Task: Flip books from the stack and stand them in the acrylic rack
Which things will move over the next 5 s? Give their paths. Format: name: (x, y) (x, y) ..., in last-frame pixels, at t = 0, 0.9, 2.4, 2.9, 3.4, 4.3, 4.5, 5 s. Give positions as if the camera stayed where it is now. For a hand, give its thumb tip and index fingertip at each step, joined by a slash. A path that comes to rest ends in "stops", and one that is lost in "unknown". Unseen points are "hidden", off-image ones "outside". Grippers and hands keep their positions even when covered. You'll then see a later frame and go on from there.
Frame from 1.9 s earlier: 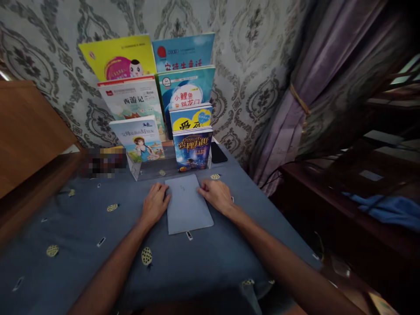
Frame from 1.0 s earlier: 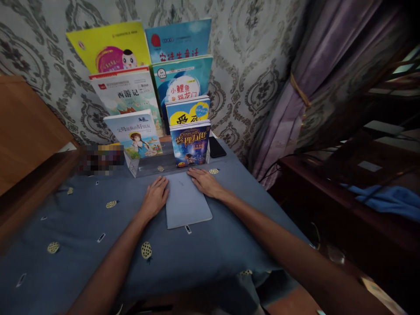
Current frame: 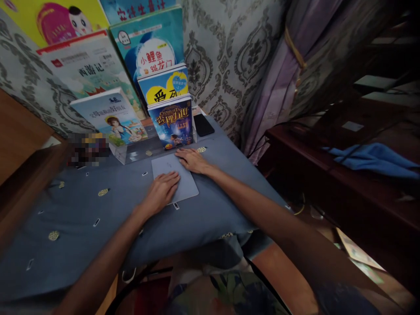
grey notebook: (177, 177) (174, 182) (154, 182) (138, 172) (135, 172) (88, 111) (100, 113) (111, 119)
left hand: (176, 187)/(182, 180) (161, 180)/(164, 169) (131, 176)/(138, 166) (118, 179)/(124, 176) (119, 177)/(123, 171) (75, 124)/(76, 118) (88, 126)/(88, 117) (95, 127)/(96, 121)
right hand: (179, 161)/(173, 155) (174, 173)/(172, 162) (171, 164)/(169, 150) (157, 171)/(150, 157) (150, 166)/(143, 147) (112, 117)/(98, 86) (121, 117)/(110, 94) (126, 119)/(116, 105)

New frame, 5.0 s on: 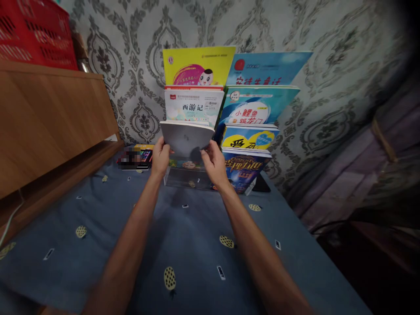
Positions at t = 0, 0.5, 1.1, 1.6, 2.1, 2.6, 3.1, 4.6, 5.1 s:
red magazine with black back cover: (136, 157) (136, 157) (136, 157) (136, 157) (136, 157) (139, 158) (140, 157) (231, 247) (237, 253)
left hand: (168, 145)/(172, 141) (167, 148)/(168, 140) (165, 150)/(169, 145) (165, 150)/(168, 145) (159, 149)/(163, 140) (152, 167)/(148, 160) (152, 165)/(149, 161) (203, 282)/(218, 272) (215, 296)/(230, 269)
right hand: (201, 151)/(199, 136) (204, 154)/(201, 139) (200, 156)/(201, 142) (202, 154)/(201, 140) (207, 149)/(205, 135) (214, 141)/(203, 133) (211, 141)/(199, 133) (180, 230)/(176, 227) (225, 221)/(218, 207)

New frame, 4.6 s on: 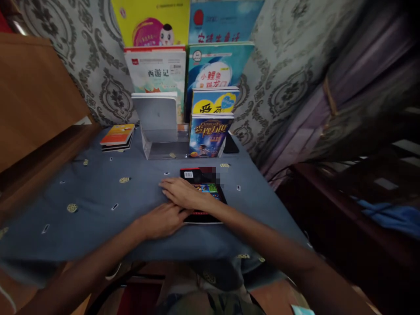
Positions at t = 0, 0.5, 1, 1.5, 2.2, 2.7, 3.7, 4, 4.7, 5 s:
red magazine with black back cover: (203, 192) (208, 197) (208, 194) (207, 193) (206, 188) (206, 189) (209, 186) (205, 187) stops
left hand: (184, 220)/(195, 212) (192, 225)/(202, 207) (193, 181)/(195, 171) (193, 175)/(195, 168) (191, 169)/(192, 163) (205, 168)/(214, 164) (213, 206)/(233, 208) (188, 172)/(195, 168) (187, 170)/(192, 166) (187, 170)/(192, 166)
right hand: (163, 189)/(159, 188) (201, 178)/(196, 169) (211, 177)/(204, 168) (226, 167)/(221, 161) (218, 174)/(213, 171) (220, 173)/(213, 168) (217, 174)/(211, 168) (215, 176)/(210, 171) (200, 219)/(187, 212) (206, 207)/(198, 191)

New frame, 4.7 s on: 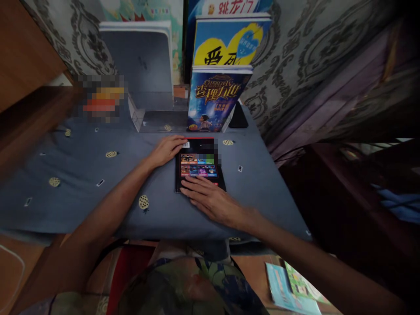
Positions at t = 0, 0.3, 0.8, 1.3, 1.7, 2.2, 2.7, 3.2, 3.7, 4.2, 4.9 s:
red magazine with black back cover: (199, 166) (198, 166) (201, 166) (203, 182) (207, 221) (212, 240) (200, 156) (197, 166) stops
left hand: (182, 146)/(188, 142) (182, 146)/(188, 142) (182, 146)/(188, 142) (181, 163)/(189, 154) (181, 199)/(192, 183) (177, 240)/(187, 203) (177, 175)/(180, 166) (175, 170)/(175, 162) (177, 151)/(179, 145) (179, 151)/(180, 142) (208, 167)/(218, 162)
right hand: (191, 201)/(178, 192) (199, 188)/(192, 171) (202, 148)/(197, 138) (205, 164)/(201, 152) (213, 197)/(203, 181) (243, 242)/(231, 225) (229, 172)/(219, 165) (215, 166)/(212, 159) (180, 154)/(170, 139) (208, 143)/(200, 134) (210, 139)/(201, 130)

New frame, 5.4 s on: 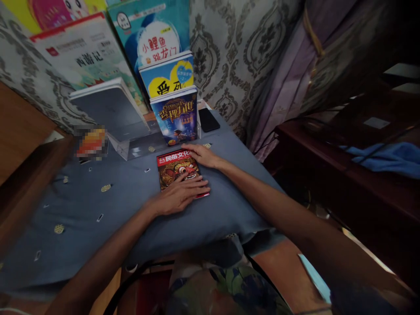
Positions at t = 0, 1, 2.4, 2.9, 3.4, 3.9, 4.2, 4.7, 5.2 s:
red magazine with black back cover: (181, 174) (179, 177) (151, 178) (152, 177) (150, 180) (150, 181) (153, 184) (159, 175) (156, 173)
left hand: (194, 194)/(210, 190) (162, 165)/(170, 157) (174, 176)/(172, 175) (174, 174)/(172, 175) (168, 172)/(168, 166) (174, 175)/(168, 167) (171, 173)/(167, 167) (166, 171)/(163, 162) (169, 191)/(175, 179)
right hand: (189, 152)/(178, 147) (169, 222)/(157, 204) (185, 151)/(180, 151) (185, 154)/(178, 151) (179, 164)/(173, 163) (179, 170)/(174, 170) (177, 168)/(170, 167) (172, 159)/(162, 154) (174, 161)/(164, 159)

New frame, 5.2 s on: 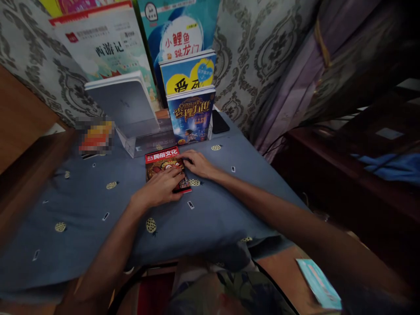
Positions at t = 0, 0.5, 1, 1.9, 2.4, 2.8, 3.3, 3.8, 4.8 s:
left hand: (181, 192)/(186, 180) (179, 189)/(185, 186) (179, 190)/(185, 184) (179, 159)/(181, 151) (164, 189)/(162, 173) (157, 187)/(153, 173) (158, 188)/(152, 174) unknown
right hand: (185, 161)/(174, 158) (188, 173)/(180, 172) (184, 187)/(177, 171) (184, 190)/(177, 176) (184, 190)/(177, 177) (180, 196)/(172, 184) (180, 191)/(173, 190) (178, 175)/(173, 170) (192, 165)/(179, 167)

